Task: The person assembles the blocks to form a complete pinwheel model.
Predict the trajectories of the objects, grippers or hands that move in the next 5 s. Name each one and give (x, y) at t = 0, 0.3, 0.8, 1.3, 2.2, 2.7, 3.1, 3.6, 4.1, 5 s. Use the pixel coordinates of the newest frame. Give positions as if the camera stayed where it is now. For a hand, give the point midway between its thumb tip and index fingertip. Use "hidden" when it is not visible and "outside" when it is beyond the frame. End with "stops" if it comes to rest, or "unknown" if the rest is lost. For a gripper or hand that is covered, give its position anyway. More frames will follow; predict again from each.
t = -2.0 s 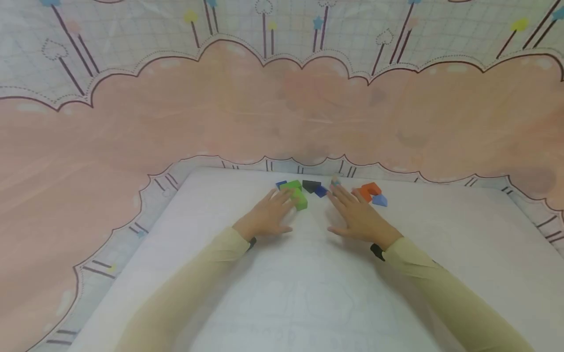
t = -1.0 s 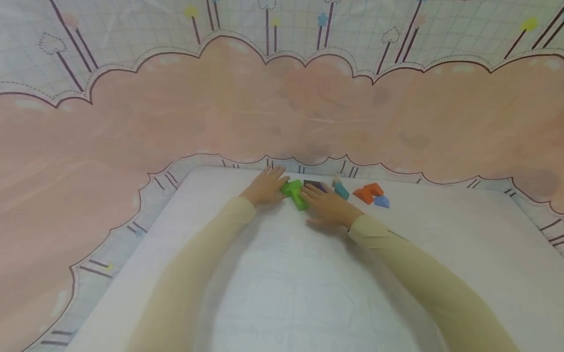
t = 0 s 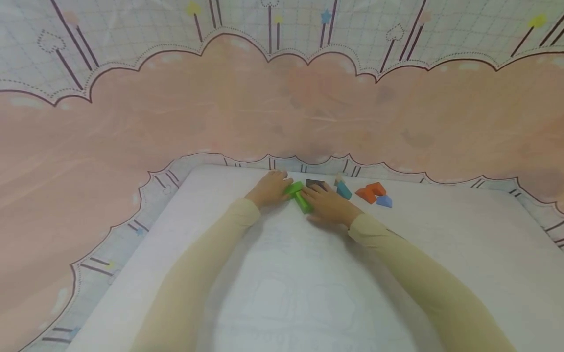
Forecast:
green trapezoid block: (293, 189) (296, 195) (300, 207) (304, 215) (313, 231) (317, 242) (325, 242) (326, 244) (327, 246) (325, 257)
green trapezoid block: (303, 202) (308, 207) (317, 216) (322, 218) (324, 220) (324, 217) (325, 217) (325, 219) (325, 221) (324, 229)
left hand: (287, 188) (289, 195) (293, 209) (299, 216) (306, 231) (308, 244) (314, 245) (317, 246) (320, 247) (319, 259)
right hand: (296, 205) (302, 209) (311, 218) (316, 219) (319, 219) (321, 217) (322, 216) (322, 218) (319, 222) (319, 231)

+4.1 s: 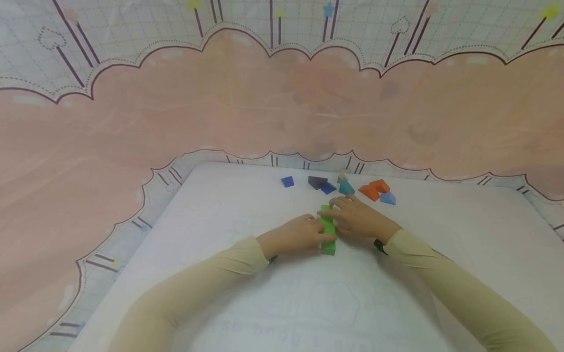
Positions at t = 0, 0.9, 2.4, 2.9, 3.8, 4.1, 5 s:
green trapezoid block: (329, 243) (327, 254) stops
green trapezoid block: (327, 218) (327, 227) stops
left hand: (323, 245) (321, 257) (320, 253) (316, 247) (322, 250) (321, 251) (319, 253)
right hand: (321, 219) (321, 229) (320, 229) (320, 229) (321, 229) (321, 229) (329, 196)

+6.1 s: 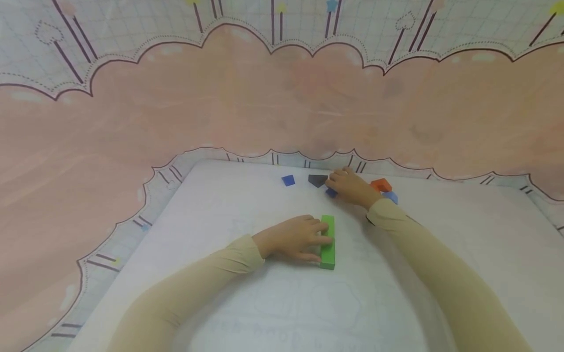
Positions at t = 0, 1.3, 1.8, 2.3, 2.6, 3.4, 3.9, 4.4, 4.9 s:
dark blue triangular block: (331, 193) (338, 203) (338, 205) (339, 205) (336, 207) (332, 209) stops
right hand: (325, 191) (331, 204) (333, 202) (335, 201) (331, 201) (327, 203) (324, 206) stops

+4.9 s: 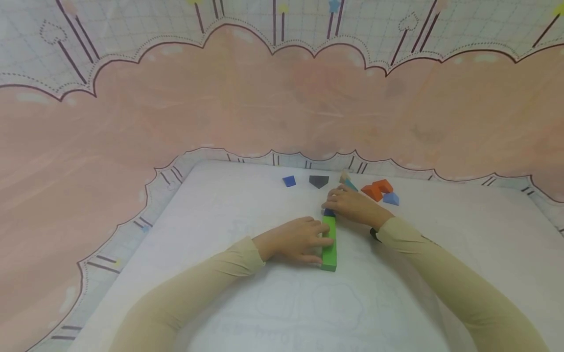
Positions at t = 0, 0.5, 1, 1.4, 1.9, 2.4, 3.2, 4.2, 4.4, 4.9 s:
right hand: (323, 210) (320, 212) (320, 213) (320, 213) (319, 213) (328, 204) (373, 196) (365, 192) (365, 192) (358, 196)

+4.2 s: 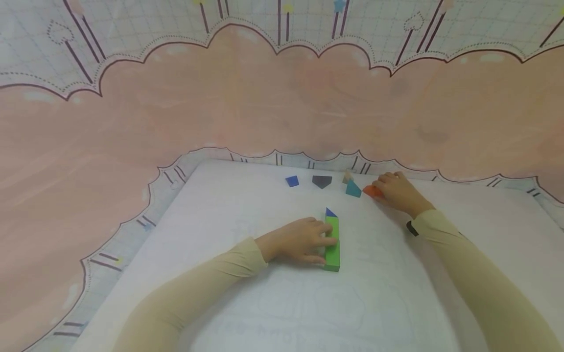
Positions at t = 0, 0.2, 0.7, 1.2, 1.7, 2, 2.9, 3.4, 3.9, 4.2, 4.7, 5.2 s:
orange trapezoid block: (373, 192) (373, 192) (371, 195) (370, 198) (367, 204) (366, 205) (344, 209) (336, 208) (335, 209) (334, 209) (335, 210) (339, 210)
right hand: (369, 193) (368, 192) (362, 197) (363, 200) (362, 204) (362, 204) (336, 209) (329, 209) stops

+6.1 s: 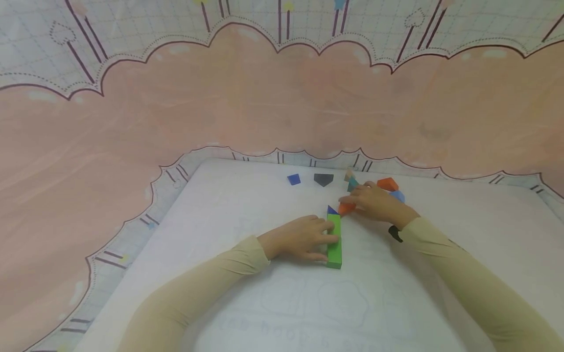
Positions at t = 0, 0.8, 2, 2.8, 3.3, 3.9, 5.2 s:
right hand: (341, 207) (355, 208) (341, 212) (328, 210) stops

